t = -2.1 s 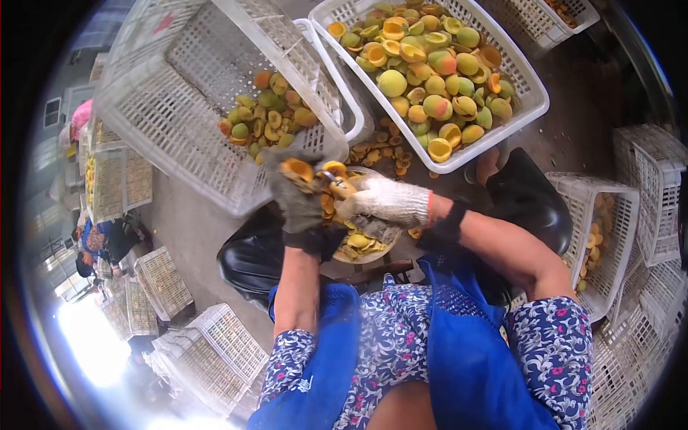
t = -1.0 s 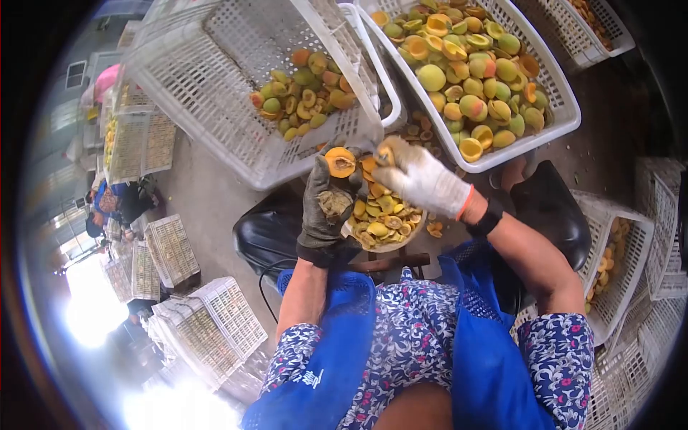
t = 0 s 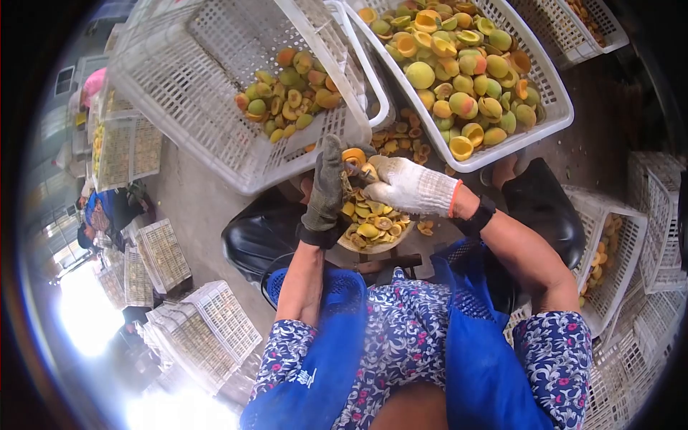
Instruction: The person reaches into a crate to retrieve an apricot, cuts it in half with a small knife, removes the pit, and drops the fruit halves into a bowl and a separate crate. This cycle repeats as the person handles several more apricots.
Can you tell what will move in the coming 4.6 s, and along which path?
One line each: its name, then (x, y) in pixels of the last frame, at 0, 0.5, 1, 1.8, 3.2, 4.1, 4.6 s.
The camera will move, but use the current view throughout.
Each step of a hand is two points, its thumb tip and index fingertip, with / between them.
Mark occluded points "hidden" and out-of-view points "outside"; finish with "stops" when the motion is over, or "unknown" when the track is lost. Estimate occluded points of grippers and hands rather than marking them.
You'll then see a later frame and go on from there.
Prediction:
small pitting knife: (362, 172) (358, 198) (374, 220) (357, 139) (357, 163) (377, 209) (381, 186)
orange apricot half: (353, 159) (346, 106) (340, 54) hidden hidden hidden hidden
orange apricot half: hidden hidden hidden (333, 130) (346, 151) (366, 37) hidden
left hand: (329, 139)/(367, 147) (303, 149)/(338, 180) (277, 69)/(287, 65) (308, 128)/(326, 107) (319, 130)/(353, 137) (279, 79)/(293, 74) (318, 95)/(310, 87)
right hand: (368, 195)/(369, 179) (360, 211)/(364, 208) (381, 224)/(385, 214) (357, 169)/(353, 142) (361, 183)/(365, 169) (384, 219)/(390, 211) (388, 205)/(390, 192)

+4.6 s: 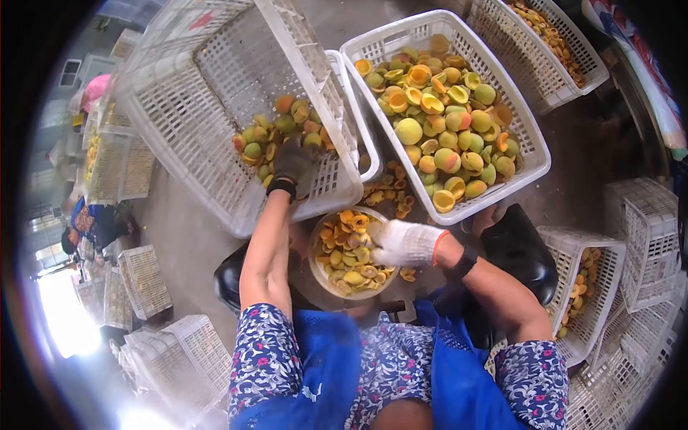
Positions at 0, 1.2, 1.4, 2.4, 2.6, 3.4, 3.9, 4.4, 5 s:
small pitting knife: (371, 239) (353, 213) (353, 219) (365, 249) (364, 249) (354, 187) (364, 198) (356, 224) (365, 253)
orange apricot half: hidden hidden hidden hidden hidden (338, 179) (352, 186) (352, 207) (367, 101)
left hand: (313, 146)/(305, 137) (323, 199)/(349, 187) (323, 190)/(357, 194) (322, 130)/(317, 128) (326, 130)/(323, 125) (320, 181)/(336, 163) (339, 183)/(357, 168) (334, 186)/(359, 202) (259, 126)/(269, 110)
right hand: (377, 256)/(378, 243) (363, 235)/(363, 229) (357, 236)/(359, 223) (377, 261)/(384, 251) (378, 261)/(383, 249) (359, 210)/(359, 201) (371, 219)/(370, 211) (354, 242)/(354, 226) (377, 265)/(384, 256)

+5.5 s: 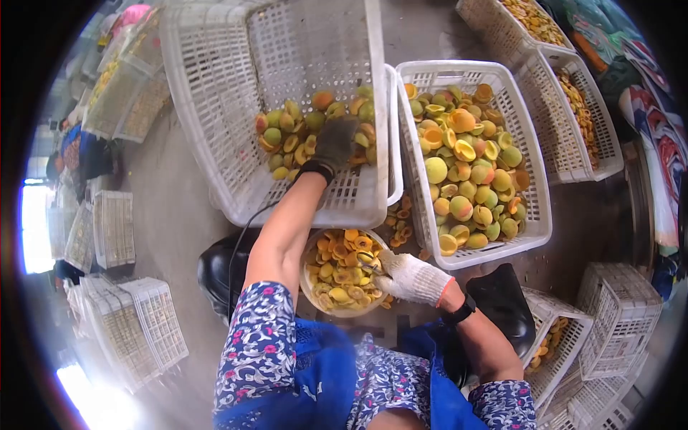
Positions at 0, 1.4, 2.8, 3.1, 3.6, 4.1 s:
small pitting knife: (376, 266) (379, 229) (377, 281) (370, 289) (359, 274) (388, 225)
yellow-green apricot half: hidden (377, 224) (306, 245) (422, 129) hidden hidden
left hand: (351, 132)/(354, 124) (361, 200)/(389, 203) (284, 222)/(318, 230) (351, 131)/(354, 123) (346, 160)/(340, 144) (354, 207)/(358, 186)
right hand: (380, 284)/(384, 268) (377, 253)/(380, 237) (378, 299)/(381, 288) (374, 296)/(374, 287) (374, 299)/(373, 294) (381, 251)/(387, 235)

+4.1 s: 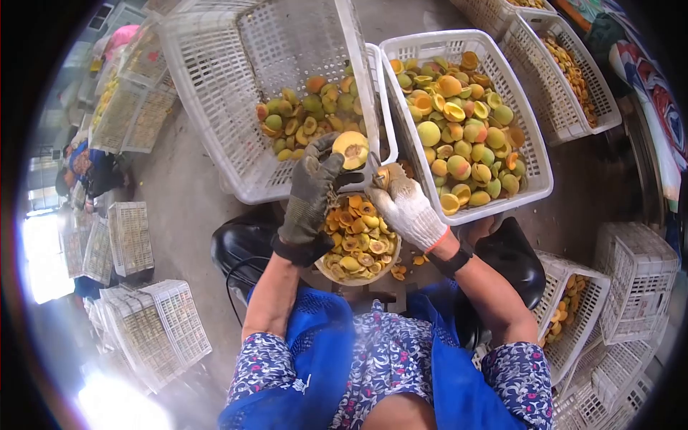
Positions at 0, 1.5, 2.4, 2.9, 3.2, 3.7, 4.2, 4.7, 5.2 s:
small pitting knife: (378, 173) (384, 180) (369, 196) (352, 224) (370, 250) (379, 233) (381, 173) (386, 165) (375, 183)
yellow apricot half: (350, 149) (375, 171) (371, 180) (350, 210) (322, 127) hidden hidden hidden hidden
blushed yellow apricot half: hidden hidden hidden hidden hidden hidden (338, 129) (374, 158) (367, 170)
left hand: (342, 155)/(346, 141) (358, 160)/(379, 152) (365, 158)/(380, 173) (345, 191)/(352, 191) (281, 127)/(298, 117) (356, 100)/(360, 95) (337, 131)/(339, 120) (371, 168)/(365, 145) (352, 160)/(374, 155)
right hand: (374, 199)/(378, 183) (381, 198)/(378, 199) (370, 207)/(372, 204) (355, 242)/(360, 248) (369, 258)/(373, 248) (383, 242)/(387, 236) (377, 191)/(383, 179) (392, 190)/(389, 181) (372, 203)/(376, 194)

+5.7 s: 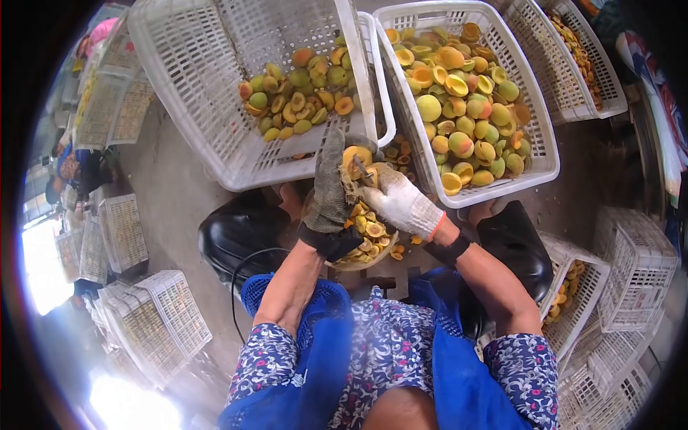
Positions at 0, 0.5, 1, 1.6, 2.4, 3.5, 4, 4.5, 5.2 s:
small pitting knife: (363, 174) (350, 210) (360, 242) (356, 225) (377, 151) hidden (375, 220) hidden hidden
blushed yellow apricot half: (356, 160) (346, 191) (341, 102) (449, 59) stops
yellow-orange apricot half: hidden hidden hidden hidden (365, 136) (351, 187) (415, 40) hidden hidden
left hand: (332, 136)/(367, 146) (343, 164)/(356, 187) (315, 107)/(337, 115) (335, 110)/(331, 105) (356, 145)/(355, 124) (347, 171)/(352, 186) (292, 58)/(298, 46) (299, 69)/(296, 68) (299, 77)/(297, 71)
right hand: (365, 197)/(362, 182) (351, 227)/(364, 234) (372, 251)/(373, 242) (370, 238)/(371, 233) (376, 175)/(381, 159) (368, 244)/(368, 239) (378, 231)/(380, 226) (385, 223)/(382, 210) (353, 188)/(350, 186)

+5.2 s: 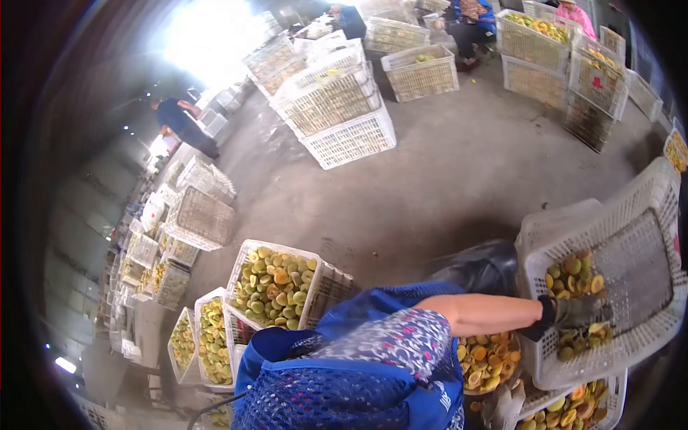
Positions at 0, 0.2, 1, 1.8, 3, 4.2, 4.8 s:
small pitting knife: hidden hidden (527, 408) (515, 394) (468, 386) (541, 406) (530, 405)
green apricot half: hidden (572, 330) (539, 404) (526, 391) (574, 418) hidden hidden
left hand: (584, 325)/(588, 319) (547, 347)/(564, 330) (545, 398)/(554, 393) (539, 376)/(534, 393) (606, 347)/(607, 343) (545, 402)/(559, 387) (555, 387)/(552, 396)
right hand: (504, 385)/(504, 380) (498, 401)/(508, 390) (511, 408)/(522, 406) (504, 398)/(506, 392) (462, 394)/(467, 391) (520, 412)/(527, 412) (512, 405)/(520, 403)

